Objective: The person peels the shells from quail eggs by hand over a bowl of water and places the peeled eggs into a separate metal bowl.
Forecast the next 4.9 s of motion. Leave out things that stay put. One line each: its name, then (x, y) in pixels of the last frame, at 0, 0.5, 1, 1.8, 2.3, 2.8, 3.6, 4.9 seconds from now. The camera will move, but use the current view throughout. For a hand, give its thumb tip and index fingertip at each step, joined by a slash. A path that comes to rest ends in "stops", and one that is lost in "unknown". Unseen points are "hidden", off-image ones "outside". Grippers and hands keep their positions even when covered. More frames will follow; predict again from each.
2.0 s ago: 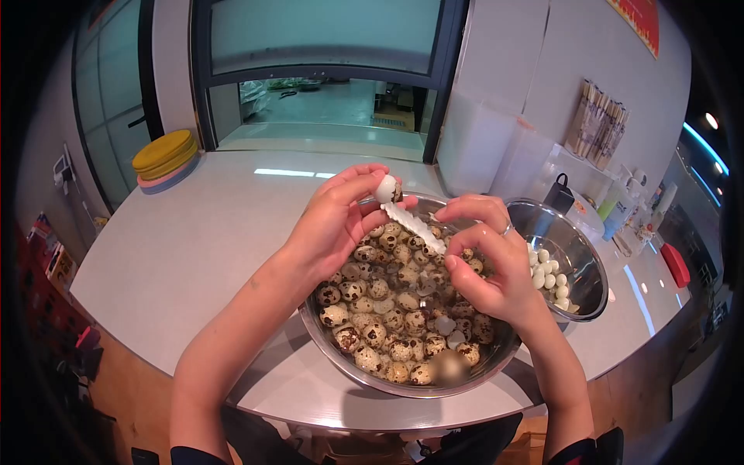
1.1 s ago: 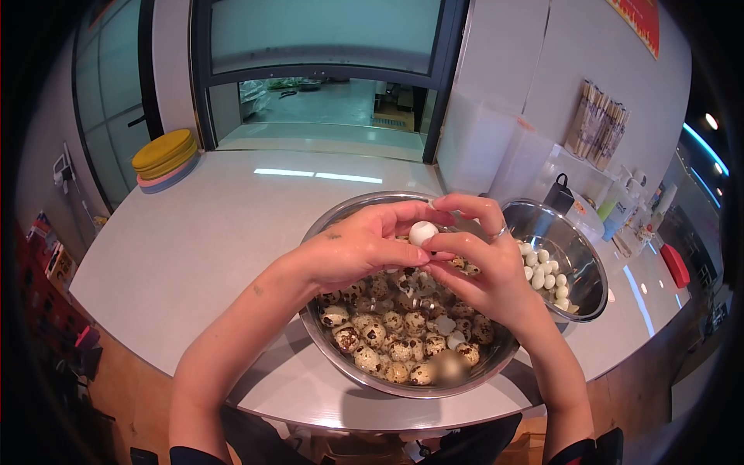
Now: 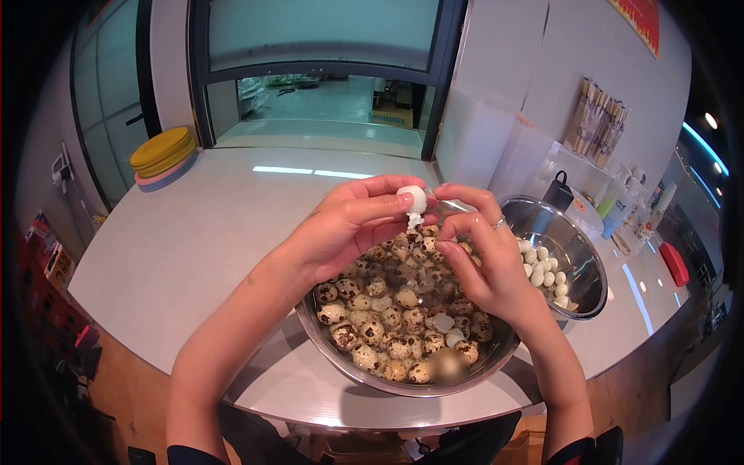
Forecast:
quail egg: (412, 200) (425, 222) (425, 227) (412, 225) (408, 209) (403, 214) (450, 240) (447, 254)
left hand: (413, 194)/(423, 188) (432, 229)/(433, 207) (428, 234)/(427, 210) (424, 242)/(406, 210) (407, 189)/(414, 186) (397, 190)/(417, 196) (448, 213)/(459, 227) (451, 263)/(461, 241)
right hand: (440, 248)/(446, 236) (446, 250)/(443, 234) (443, 251)/(447, 221) (432, 261)/(445, 249) (450, 241)/(454, 231) (479, 216)/(488, 207) (463, 229)/(467, 218) (478, 204)/(475, 204)

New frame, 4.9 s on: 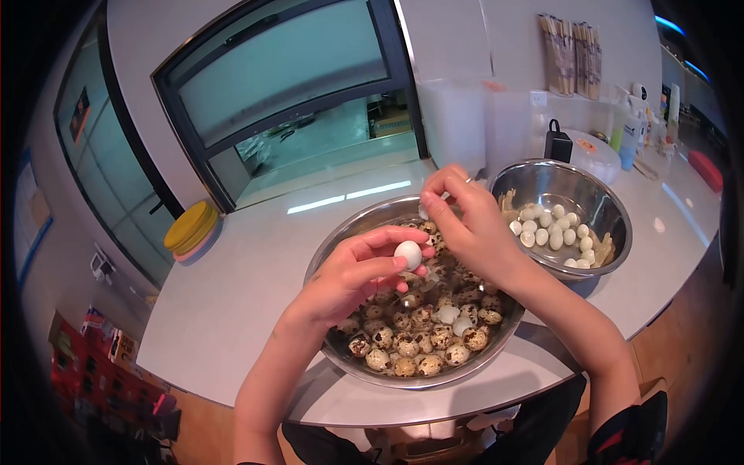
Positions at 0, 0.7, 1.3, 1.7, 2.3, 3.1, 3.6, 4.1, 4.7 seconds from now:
quail egg: (408, 256) (412, 242) (414, 233) (502, 197) hidden hidden hidden hidden hidden
left hand: (409, 263)/(424, 239) (422, 279)/(422, 272) (421, 218)/(432, 231) (510, 201)/(505, 201) (450, 235)/(453, 230) (408, 294)/(410, 287) (403, 250)/(402, 277) (399, 252)/(403, 268) (390, 241)/(406, 254)
right hand: (431, 199)/(431, 199) (458, 262)/(453, 257) (441, 288)/(440, 285) (443, 300)/(442, 297) (464, 279)/(452, 275) (476, 298)/(465, 285) (408, 271)/(401, 239) (406, 265)/(395, 239) (413, 243)/(407, 236)

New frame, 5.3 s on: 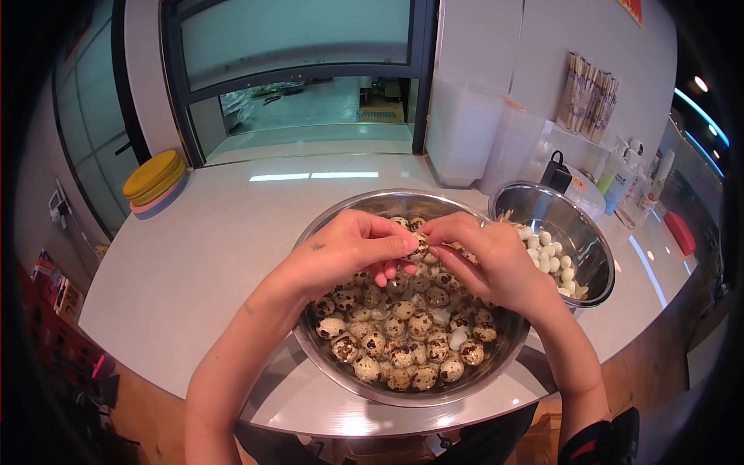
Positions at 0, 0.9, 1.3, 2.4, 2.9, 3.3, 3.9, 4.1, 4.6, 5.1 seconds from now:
quail egg: (417, 245) (424, 237) (418, 231) (419, 223) (423, 237) (434, 238) (432, 240) (431, 238) (433, 237) (421, 250)
left hand: (416, 240)/(419, 252) (415, 249)/(428, 221) (415, 248)/(417, 217) (416, 235)/(417, 212) (429, 255)/(415, 225) (431, 253)/(430, 219) (430, 254)/(436, 216) (433, 253)/(436, 217) (423, 250)/(430, 217) (423, 252)/(424, 228)
right hand: (437, 252)/(436, 236) (447, 236)/(448, 219) (438, 253)/(438, 237) (441, 244)/(449, 230) (444, 241)/(448, 228) (457, 222)/(462, 215) (467, 213)/(472, 207) (471, 206)/(475, 203) (460, 223)/(458, 210) (435, 258)/(438, 240)

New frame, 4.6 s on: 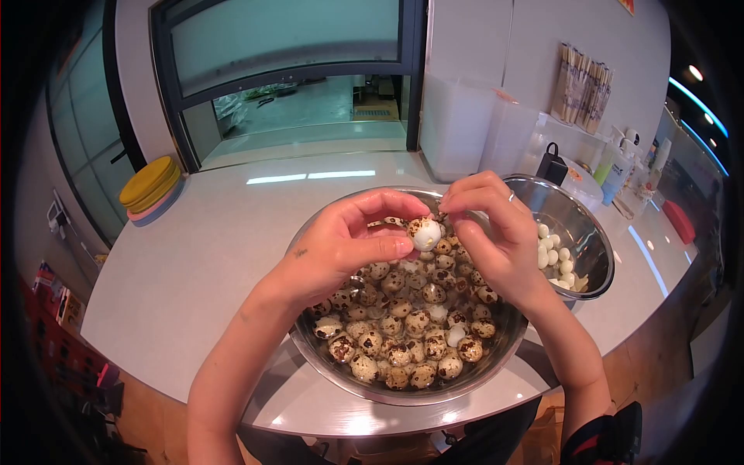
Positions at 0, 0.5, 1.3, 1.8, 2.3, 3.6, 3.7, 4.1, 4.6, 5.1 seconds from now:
quail egg: (424, 234) (413, 247) (415, 248) (417, 250) (423, 258) (410, 228) (410, 230) (414, 245) (397, 227) (376, 193)
left hand: (414, 247)/(421, 214) (414, 249)/(416, 225) (416, 256)/(416, 232) (416, 254)/(423, 217) (417, 264)/(421, 234) (413, 244)/(413, 209) (412, 240)/(411, 209) (429, 251)/(425, 229) (406, 229)/(416, 206) (369, 183)/(382, 174)
right hand: (452, 219)/(449, 205) (428, 255)/(430, 237) (449, 221)/(452, 215) (433, 244)/(432, 233) (432, 247)/(434, 236) (442, 225)/(449, 207) (428, 242)/(437, 220) (439, 232)/(441, 219) (454, 219)/(457, 213) (464, 214)/(457, 200)

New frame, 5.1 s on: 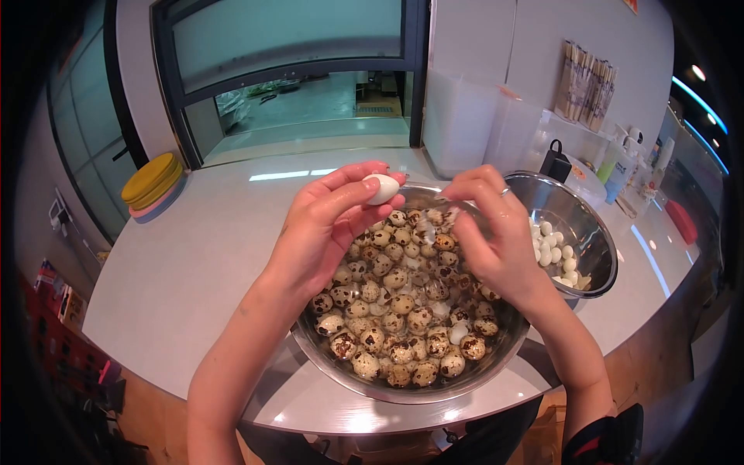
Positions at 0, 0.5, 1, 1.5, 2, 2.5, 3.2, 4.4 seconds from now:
quail egg: (380, 188) (396, 219) (409, 243) (394, 236) (406, 240) (427, 233) (477, 227) hidden
left hand: (373, 178)/(386, 170) (430, 293)/(434, 284) (428, 207)/(425, 235) (403, 243)/(405, 205) (415, 257)/(411, 226) (409, 224)/(405, 224) (398, 237)/(390, 263) (389, 264)/(378, 261)
right hand: (469, 210)/(462, 196) (451, 221)/(444, 210) (449, 212)/(448, 204) (440, 311)/(449, 296) (423, 268)/(427, 238) (429, 256)/(427, 227) (498, 216)/(453, 226) (435, 255)/(430, 240)

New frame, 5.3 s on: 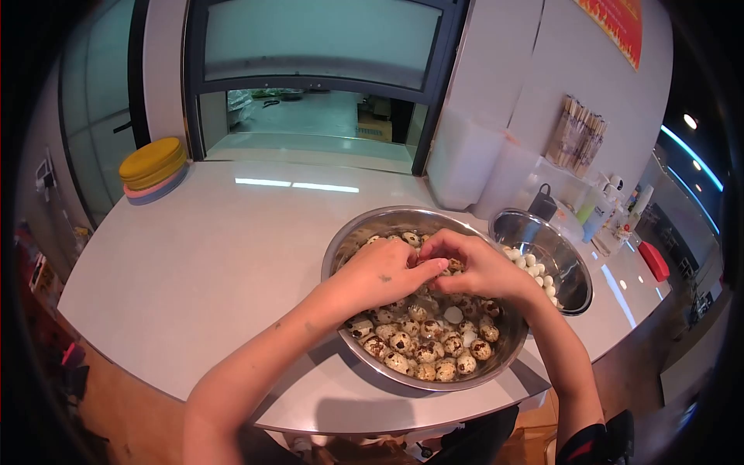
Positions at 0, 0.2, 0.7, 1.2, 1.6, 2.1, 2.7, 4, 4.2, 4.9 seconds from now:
quail egg: hidden (429, 257) (421, 245) (436, 262) (445, 251) (448, 250) (439, 253) (437, 243) (437, 239) (438, 249)
left hand: (442, 269)/(410, 279) (433, 246)/(429, 262) (422, 235)/(418, 237) (444, 257)/(433, 263) (438, 241)/(439, 261) (438, 245)/(438, 257) (445, 256)/(443, 246) (442, 258)/(434, 236) (440, 248)/(436, 230) (444, 260)/(441, 237)
right hand: (432, 285)/(424, 260) (432, 272)/(430, 245) (440, 257)/(442, 223) (438, 277)/(441, 249) (451, 266)/(444, 236) (454, 265)/(448, 236) (450, 263)/(451, 250) (454, 257)/(455, 248) (456, 251)/(459, 242) (454, 260)/(456, 248)

